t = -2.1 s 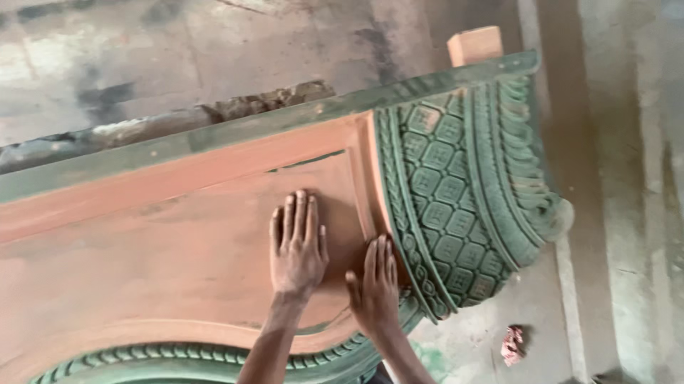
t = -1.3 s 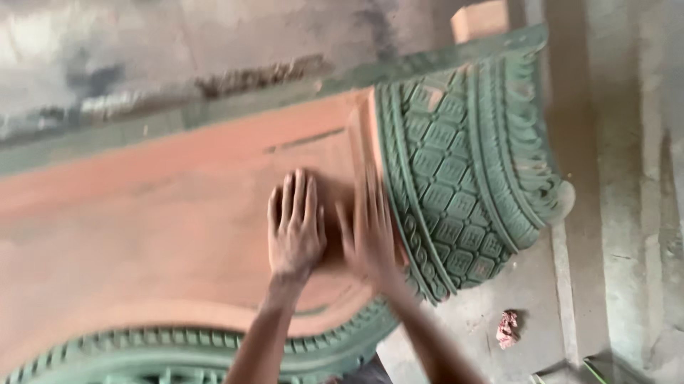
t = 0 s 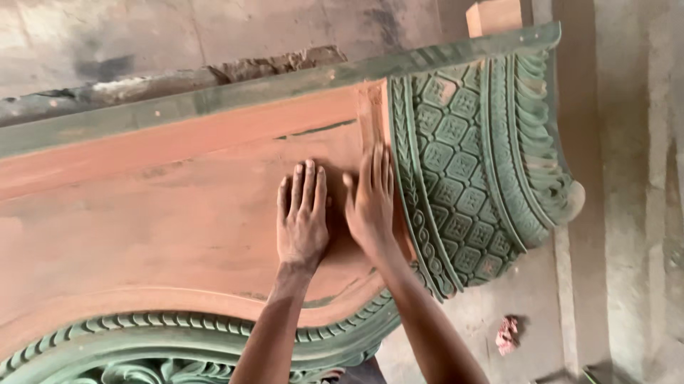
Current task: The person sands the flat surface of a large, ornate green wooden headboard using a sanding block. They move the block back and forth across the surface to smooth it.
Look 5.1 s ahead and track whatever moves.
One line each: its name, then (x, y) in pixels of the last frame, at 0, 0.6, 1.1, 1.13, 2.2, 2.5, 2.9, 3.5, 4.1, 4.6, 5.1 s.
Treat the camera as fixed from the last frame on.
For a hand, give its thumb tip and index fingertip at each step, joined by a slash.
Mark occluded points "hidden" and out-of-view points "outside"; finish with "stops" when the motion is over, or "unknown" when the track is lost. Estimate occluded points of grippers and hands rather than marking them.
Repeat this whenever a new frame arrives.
small gray sandpaper pad: (376, 149) (370, 118) (375, 154) (375, 152) (398, 255) (395, 231) (390, 198) (376, 94) (258, 107) (225, 113) (260, 97)
left hand: (325, 195)/(317, 163) (324, 193)/(316, 163) (327, 188)/(317, 156) (327, 188)/(317, 156) (342, 188)/(329, 157) (343, 192)/(331, 162) (343, 190)/(330, 160) (342, 193)/(332, 163) (332, 188)/(324, 156) (324, 188)/(315, 157) (320, 184)/(308, 159)
right hand: (349, 178)/(373, 148) (350, 158)/(368, 129) (356, 178)/(372, 144) (354, 174)/(370, 140) (387, 282)/(407, 248) (380, 217)/(400, 182) (373, 232)/(400, 201) (379, 125)/(369, 103) (304, 112)/(272, 116) (276, 122)/(239, 121) (272, 130)/(252, 111)

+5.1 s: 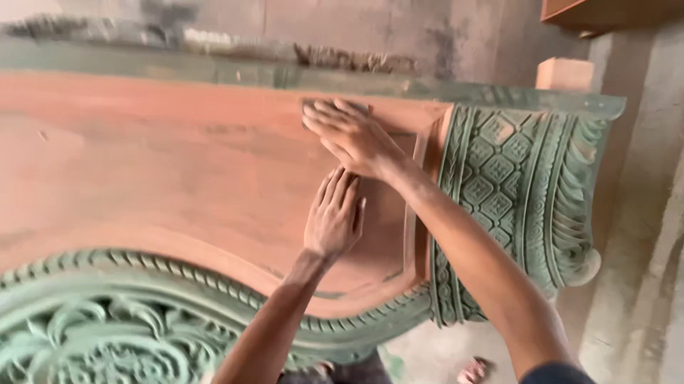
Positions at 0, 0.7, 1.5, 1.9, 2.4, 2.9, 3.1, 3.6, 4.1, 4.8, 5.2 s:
small gray sandpaper pad: (326, 109) (258, 110) (369, 118) (369, 111) hidden hidden hidden hidden hidden (142, 121) (242, 112)
left hand: (360, 200)/(354, 174) (266, 155)/(292, 114) (360, 158)/(384, 122) (336, 155)/(361, 120) unknown
right hand: (329, 141)/(315, 119) (402, 180)/(416, 156) (389, 184)/(399, 159) (389, 180)/(400, 155) (390, 180)/(399, 156) (403, 179)/(411, 154) (403, 182)/(409, 158) (400, 177)/(407, 154) (401, 174)/(408, 152) (226, 150)/(235, 116) (203, 133)/(217, 97)

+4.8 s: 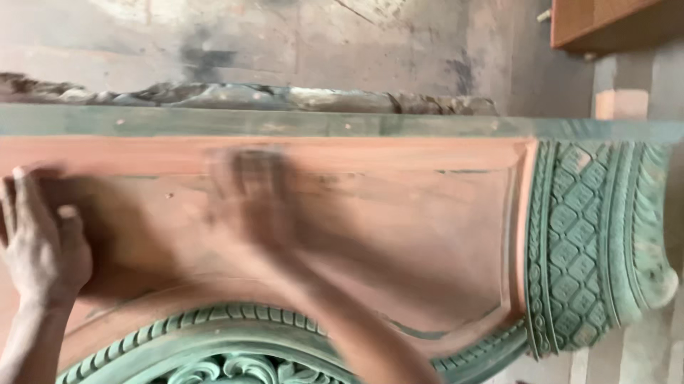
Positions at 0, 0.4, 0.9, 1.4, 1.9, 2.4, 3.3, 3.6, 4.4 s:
small gray sandpaper pad: (258, 165) (361, 156) (366, 154) (396, 157) (439, 163) (325, 162) (14, 143) (197, 127) outside
left hand: (78, 206)/(40, 168) (97, 208)/(67, 170) (92, 208)/(69, 171) (89, 208)/(66, 171) (93, 204)/(69, 166) (106, 207)/(73, 172) outside outside outside
right hand: (332, 191)/(343, 159) (319, 176)/(336, 143) (320, 167)/(344, 130) (334, 167)/(353, 140) (370, 164)/(383, 138) (263, 182)/(277, 143) outside (150, 151)/(167, 110) outside

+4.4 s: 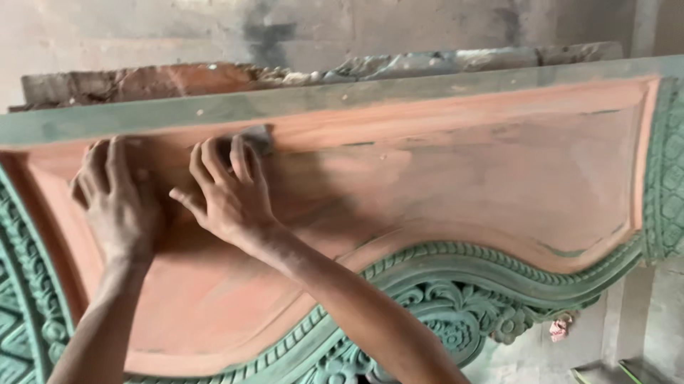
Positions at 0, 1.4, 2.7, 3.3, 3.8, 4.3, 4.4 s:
small gray sandpaper pad: (248, 142) (352, 104) (95, 140) (85, 139) (135, 138) (122, 136) (185, 125)
left hand: (141, 176)/(116, 147) (86, 178)/(69, 144) outside outside outside outside outside
right hand: (219, 168)/(230, 138) (296, 149)/(314, 119) (78, 168)/(77, 129) (59, 168)/(47, 130) (124, 160)/(114, 127) (105, 161)/(99, 127) (148, 149)/(148, 114)

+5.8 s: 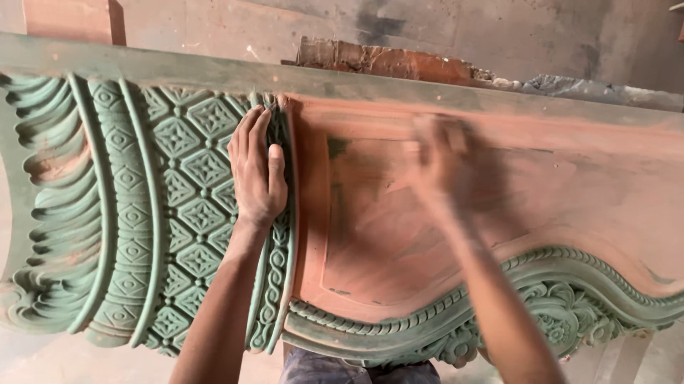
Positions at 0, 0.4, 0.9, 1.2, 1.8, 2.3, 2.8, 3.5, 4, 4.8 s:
small gray sandpaper pad: (441, 129) (341, 120) (350, 118) (481, 132) (291, 143) (334, 101) (364, 103) (380, 117) (382, 116) (374, 116)
left hand: (276, 144)/(265, 111) (273, 144)/(261, 112) (271, 142)/(258, 111) (269, 140)/(257, 111) (268, 138)/(254, 111) (337, 116)/(328, 97) (366, 133)/(368, 116) (375, 133)/(393, 125) (385, 123)/(385, 115) (356, 129)/(385, 120)
right hand: (403, 141)/(413, 114) (324, 150)/(319, 118) (325, 156)/(331, 120) (449, 141)/(460, 120) (311, 154)/(302, 145) (501, 157)/(492, 148) (529, 191)/(534, 180) (523, 193)/(530, 183) (520, 192)/(529, 185) (520, 187)/(529, 179)

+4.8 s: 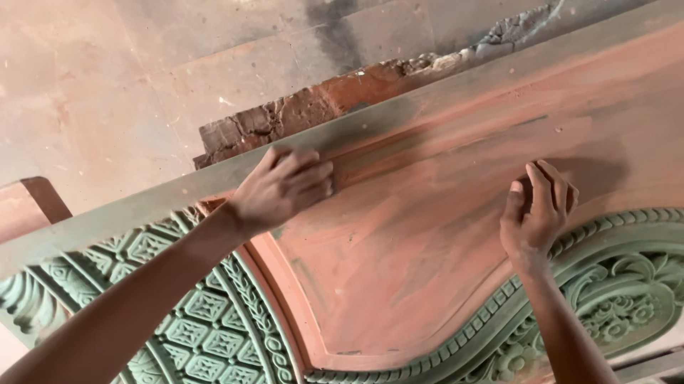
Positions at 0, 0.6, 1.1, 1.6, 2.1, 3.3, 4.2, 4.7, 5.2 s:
small gray sandpaper pad: (321, 177) (330, 178) (312, 194) (326, 180) (327, 180) (475, 116) (485, 109) (453, 171) (417, 139)
left hand: (310, 195)/(331, 179) (303, 205)/(338, 183) (306, 220)/(317, 195) (302, 202)/(329, 185) (318, 234)/(340, 194) (462, 167)/(486, 131) (475, 156)/(504, 118) (435, 198)/(429, 186) (352, 228)/(317, 211)
right hand: (520, 182)/(529, 167) (520, 183)/(530, 170) (521, 185)/(532, 171) (520, 185)/(530, 173) (517, 187)/(531, 171) (517, 193)/(521, 179) (522, 192)/(523, 176) (483, 175)/(473, 163) (423, 133)/(421, 126)

